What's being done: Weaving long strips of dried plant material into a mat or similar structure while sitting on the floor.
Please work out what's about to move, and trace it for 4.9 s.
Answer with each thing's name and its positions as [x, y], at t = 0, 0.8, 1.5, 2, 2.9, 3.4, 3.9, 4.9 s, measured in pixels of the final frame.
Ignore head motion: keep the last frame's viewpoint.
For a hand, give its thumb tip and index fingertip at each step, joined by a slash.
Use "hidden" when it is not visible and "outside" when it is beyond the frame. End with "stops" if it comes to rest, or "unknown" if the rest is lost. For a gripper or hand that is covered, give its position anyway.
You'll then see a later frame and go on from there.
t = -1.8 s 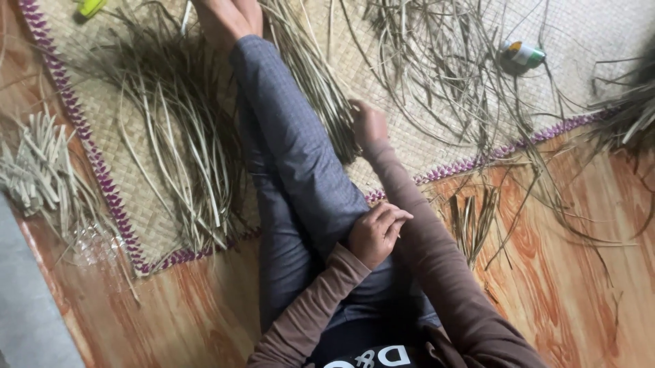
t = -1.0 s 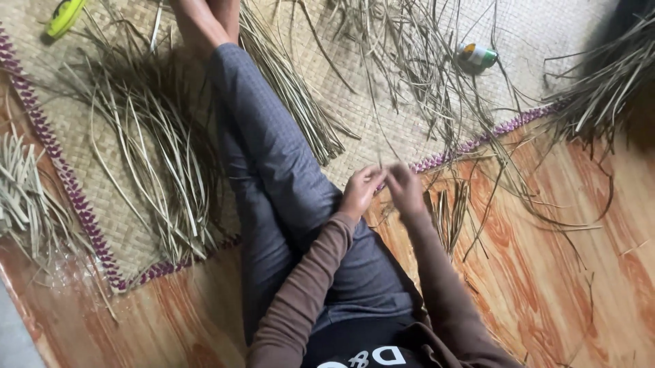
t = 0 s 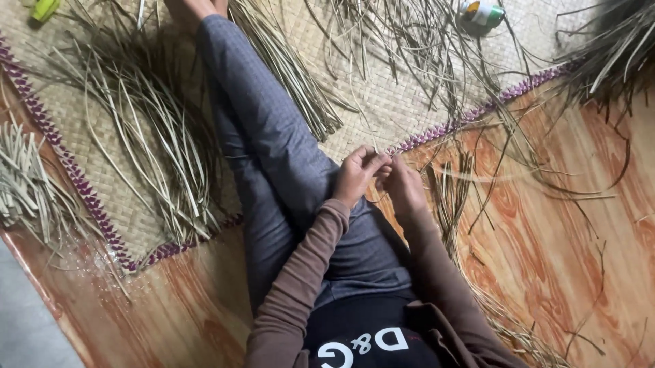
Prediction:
long dried leaf strip: [455, 177] [395, 155] [435, 141] [326, 170] [363, 174] [435, 139] hidden hidden
left hand: [385, 154]/[382, 155] [382, 170]/[383, 180] [339, 183]/[343, 192] [166, 202]/[182, 206] [227, 191]/[228, 190] [373, 175]/[370, 174] [355, 161]/[351, 147] [369, 141]/[363, 135]
right hand: [397, 157]/[380, 164] [397, 158]/[387, 154] [401, 151]/[396, 150] [424, 148]/[420, 146] [510, 150]/[502, 148] [423, 146]/[400, 131] [306, 38]/[307, 49] [382, 115]/[388, 119]

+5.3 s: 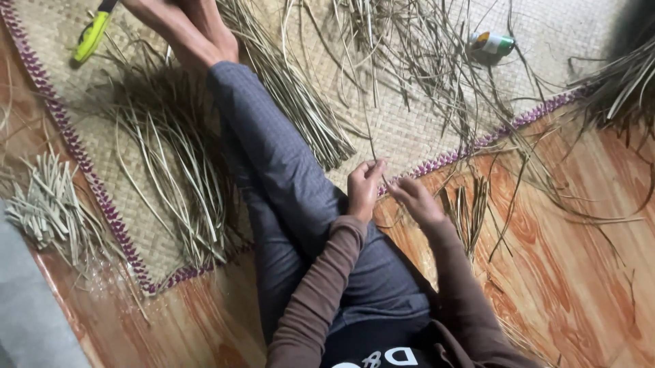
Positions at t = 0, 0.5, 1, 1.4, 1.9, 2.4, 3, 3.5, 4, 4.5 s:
long dried leaf strip: [367, 123] [384, 170] [385, 174] [394, 195] [392, 156] [405, 168] [398, 178] [326, 183] [324, 187] [353, 184]
left hand: [383, 161]/[384, 165] [385, 166]/[385, 169] [384, 162]/[380, 166] [386, 168]/[384, 169] [386, 180]/[387, 178] [405, 178]/[397, 169] [378, 184]/[381, 186] [213, 200]/[225, 204] [186, 207]/[195, 207] [234, 198]/[239, 202]
right hand: [393, 194]/[395, 194] [538, 314]/[543, 317] [446, 178]/[453, 163] [391, 189]/[383, 181] [389, 165]/[390, 180] [411, 158]/[404, 155] [415, 163]/[409, 159] [422, 163]/[419, 160] [433, 164]/[430, 160] [472, 158]/[467, 156]

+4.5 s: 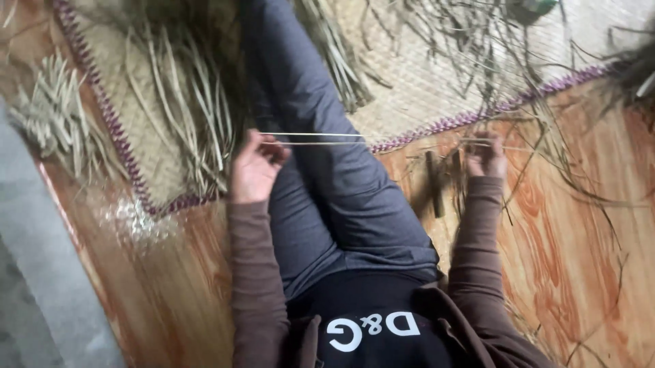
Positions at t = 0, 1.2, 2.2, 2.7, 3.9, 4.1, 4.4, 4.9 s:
long dried leaf strip: [379, 141] [432, 163] [436, 194] [452, 176] [422, 157] [423, 160] [419, 155] [137, 124]
left hand: [257, 132]/[262, 137] [349, 168]/[342, 160] [348, 161]/[347, 163] [352, 165]/[348, 171] [368, 187]/[370, 189] [367, 186]/[370, 185] [355, 184]/[361, 176] [176, 155]/[175, 147]
right hand: [502, 135]/[497, 133] [358, 167]/[359, 163] [365, 170]/[366, 169] [397, 166]/[398, 165] [392, 181]/[377, 177] [387, 179]/[378, 176] [396, 170]/[385, 167] [437, 170]/[433, 142]

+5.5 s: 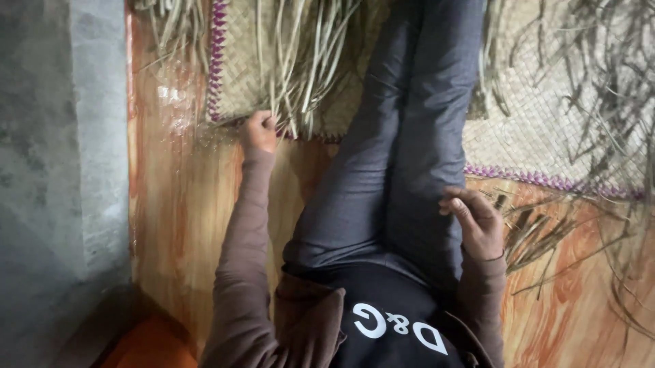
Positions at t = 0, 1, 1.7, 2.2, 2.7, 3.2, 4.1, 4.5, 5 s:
long dried leaf strip: hidden hidden hidden hidden outside [583, 104] [587, 248] [568, 190] [553, 238]
left hand: [273, 119]/[272, 116] [511, 123]/[511, 116] [511, 128]/[514, 121] [511, 128]/[514, 123] [518, 131]/[523, 124] [540, 148]/[534, 147] [561, 169]/[556, 169] [530, 159]/[530, 155] [537, 155]/[532, 157]
right hand: [454, 201]/[451, 191] [534, 43]/[550, 43] [560, 86]/[586, 76] [546, 40]/[555, 37] [592, 74]/[588, 85] [533, 167]/[522, 170] [567, 253]/[553, 247] [554, 174]/[549, 162] [548, 173]/[538, 160]

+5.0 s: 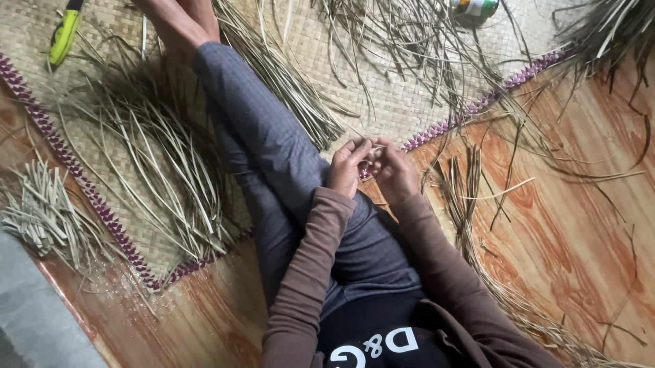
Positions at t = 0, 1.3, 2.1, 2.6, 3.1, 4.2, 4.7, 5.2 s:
long dried leaf strip: [440, 187] [321, 177] [337, 182] [347, 168] [331, 171] [356, 163] [360, 171] [359, 169]
left hand: [369, 140]/[371, 141] [237, 215]/[240, 216] [239, 213]/[228, 219] [251, 203]/[247, 198] [282, 195]/[278, 186] [313, 216]/[314, 209] [299, 206]/[295, 196] [303, 207]/[306, 198]
right hand: [390, 144]/[381, 138] [406, 140]/[401, 137] [423, 138]/[419, 133] [454, 129]/[448, 127] [394, 165]/[394, 152] [332, 188]/[328, 190] [341, 175]/[333, 175] [332, 195]/[328, 184]

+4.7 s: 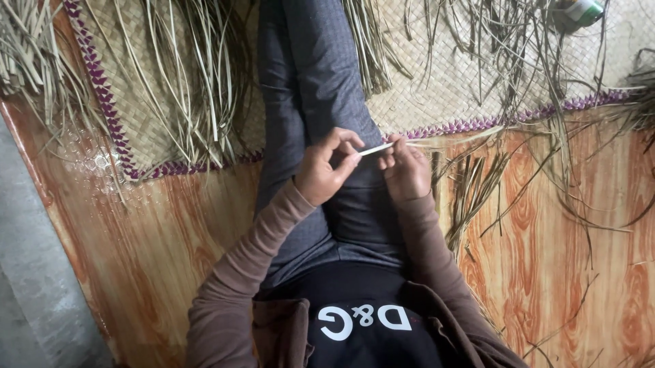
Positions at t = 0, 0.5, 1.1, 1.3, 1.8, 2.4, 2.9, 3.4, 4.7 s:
long dried leaf strip: [435, 144] [428, 141] [445, 138] [428, 135] [414, 137] outside hidden hidden hidden
left hand: [360, 156]/[363, 144] [355, 158]/[359, 150] [340, 146]/[340, 151] [368, 153]/[369, 151] [358, 156]/[356, 161] [384, 176]/[379, 176] [385, 176]/[382, 175] [402, 172]/[395, 175] [444, 117]/[438, 121]
right hand: [401, 140]/[390, 137] [383, 156]/[382, 144] [419, 134]/[412, 133] [400, 139]/[393, 138] [427, 130]/[423, 127] [351, 9]/outside [351, 17]/[352, 8] [424, 33]/[424, 21] [463, 219]/[468, 216]

